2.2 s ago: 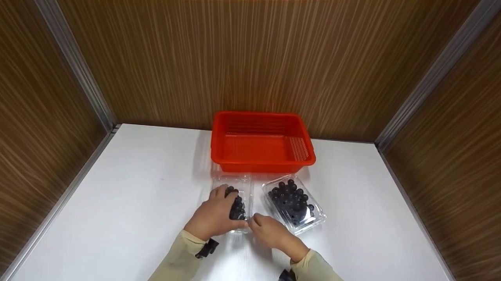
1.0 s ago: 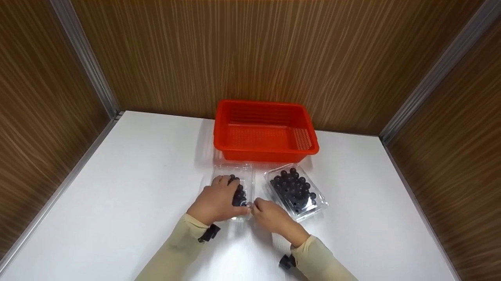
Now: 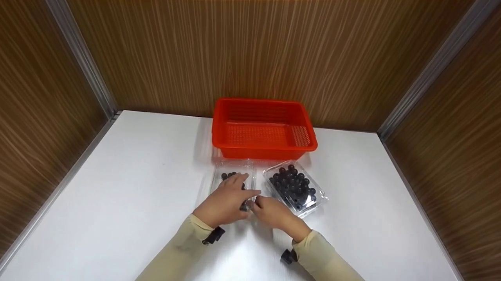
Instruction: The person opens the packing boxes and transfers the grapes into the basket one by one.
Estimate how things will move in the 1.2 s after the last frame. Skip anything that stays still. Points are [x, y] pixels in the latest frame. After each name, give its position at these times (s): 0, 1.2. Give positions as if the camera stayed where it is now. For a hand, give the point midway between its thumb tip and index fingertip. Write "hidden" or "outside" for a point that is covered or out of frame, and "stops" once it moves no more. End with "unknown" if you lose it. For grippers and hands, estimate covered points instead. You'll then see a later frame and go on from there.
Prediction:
left hand: [259, 202] [217, 170]

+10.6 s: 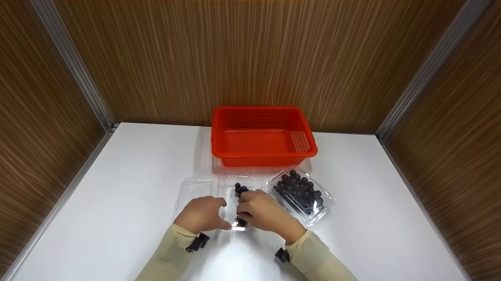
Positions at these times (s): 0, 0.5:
right hand: [244, 213] [247, 200]

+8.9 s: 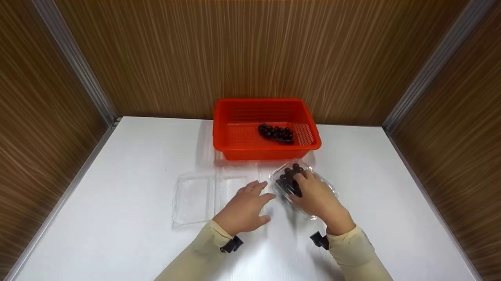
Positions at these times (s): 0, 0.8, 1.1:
clear plastic clamshell box: [216, 197] [208, 191] [202, 189]
clear clamshell box of dark grapes: [302, 189] [293, 191] [290, 192]
left hand: [276, 204] [260, 207] [254, 204]

